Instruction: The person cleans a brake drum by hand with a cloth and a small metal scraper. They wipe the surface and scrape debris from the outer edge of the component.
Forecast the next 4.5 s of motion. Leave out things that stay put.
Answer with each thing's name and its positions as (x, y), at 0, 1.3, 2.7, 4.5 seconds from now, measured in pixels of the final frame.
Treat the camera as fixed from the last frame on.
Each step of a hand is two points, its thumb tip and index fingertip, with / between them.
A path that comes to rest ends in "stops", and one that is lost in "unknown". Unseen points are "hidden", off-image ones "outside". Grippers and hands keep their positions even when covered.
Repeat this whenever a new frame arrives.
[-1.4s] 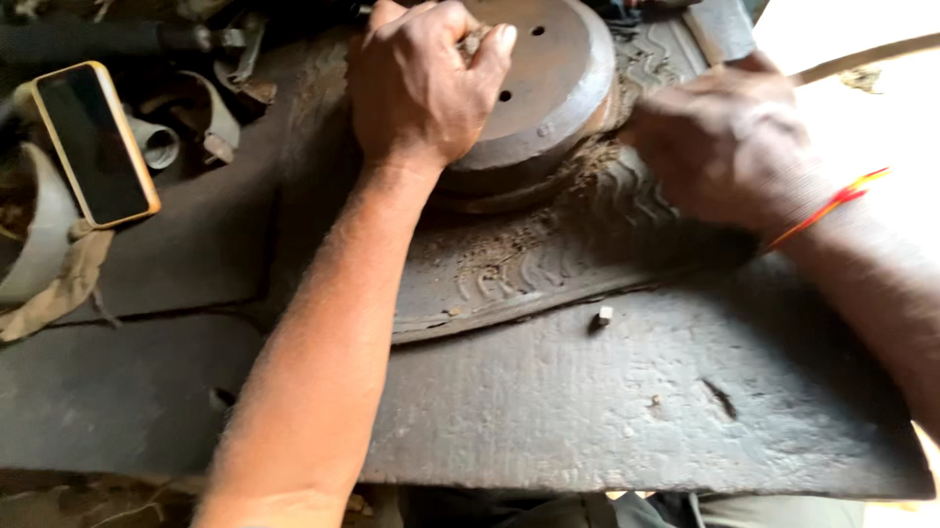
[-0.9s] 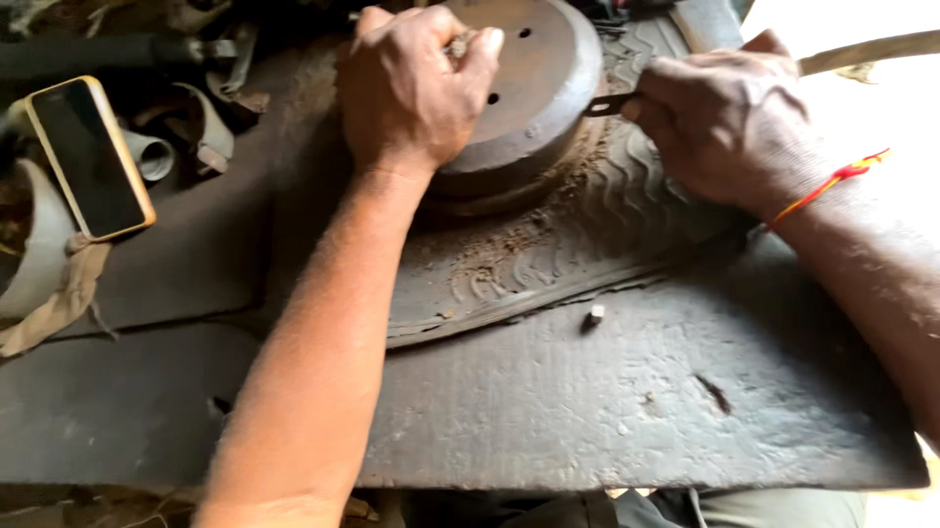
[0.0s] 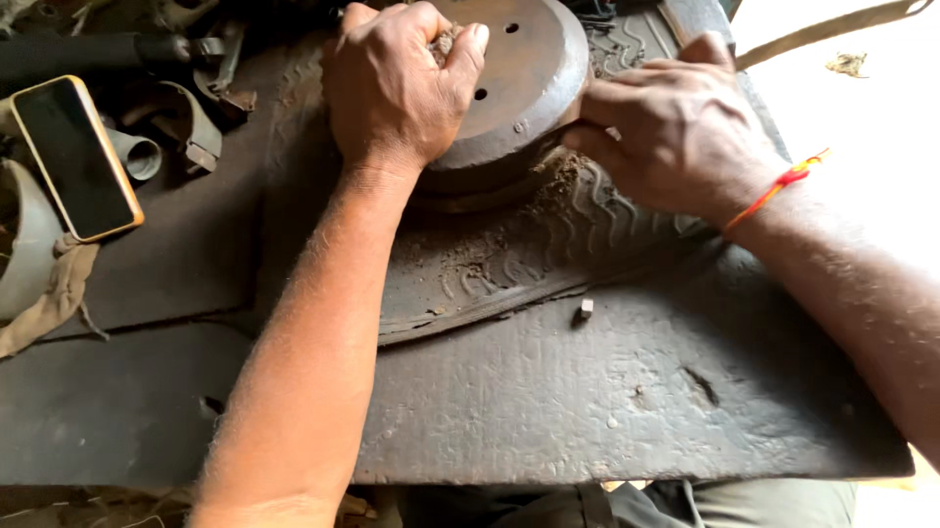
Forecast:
long thin metal scraper blade: (752, 57) (771, 57) (758, 53) (567, 134)
left hand: (480, 30)/(445, 60) (471, 28)/(440, 67) (454, 11)/(424, 64) unknown
right hand: (581, 144)/(605, 133) (587, 123)/(636, 115) (570, 132)/(617, 123) (584, 144)/(616, 126)

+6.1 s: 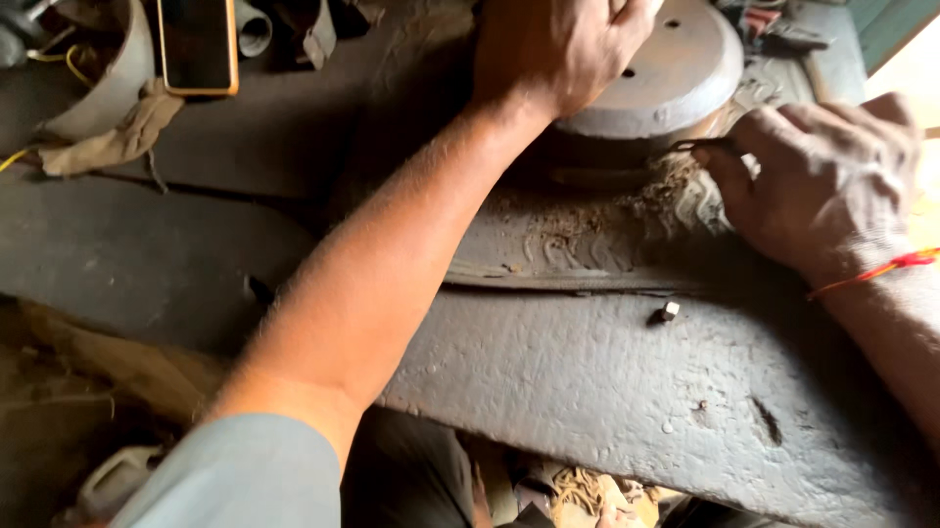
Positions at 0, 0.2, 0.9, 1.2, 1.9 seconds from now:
long thin metal scraper blade: (702, 144) (932, 138) (910, 143) (913, 156) (907, 148)
right hand: (702, 154)/(753, 152) (701, 153)/(748, 154) (680, 165)/(719, 158) (687, 151)/(727, 155) (675, 152)/(719, 156)

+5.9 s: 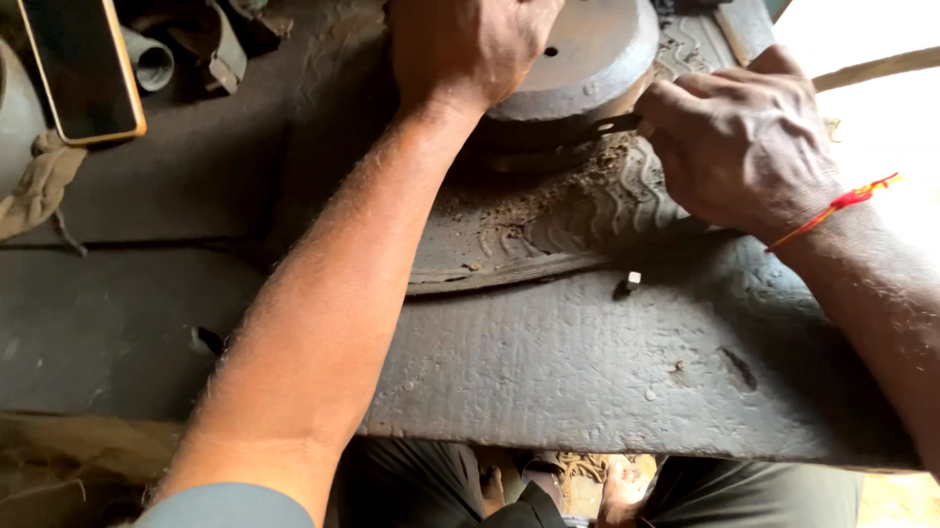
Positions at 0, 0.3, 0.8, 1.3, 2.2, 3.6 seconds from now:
long thin metal scraper blade: (830, 81) (799, 78) (831, 89) (778, 78) (699, 69) (869, 249)
right hand: (655, 125)/(659, 126) (638, 126)/(640, 115) (649, 124)/(652, 117) (643, 130)/(624, 114) (730, 79)/(732, 84) (655, 130)/(646, 106)

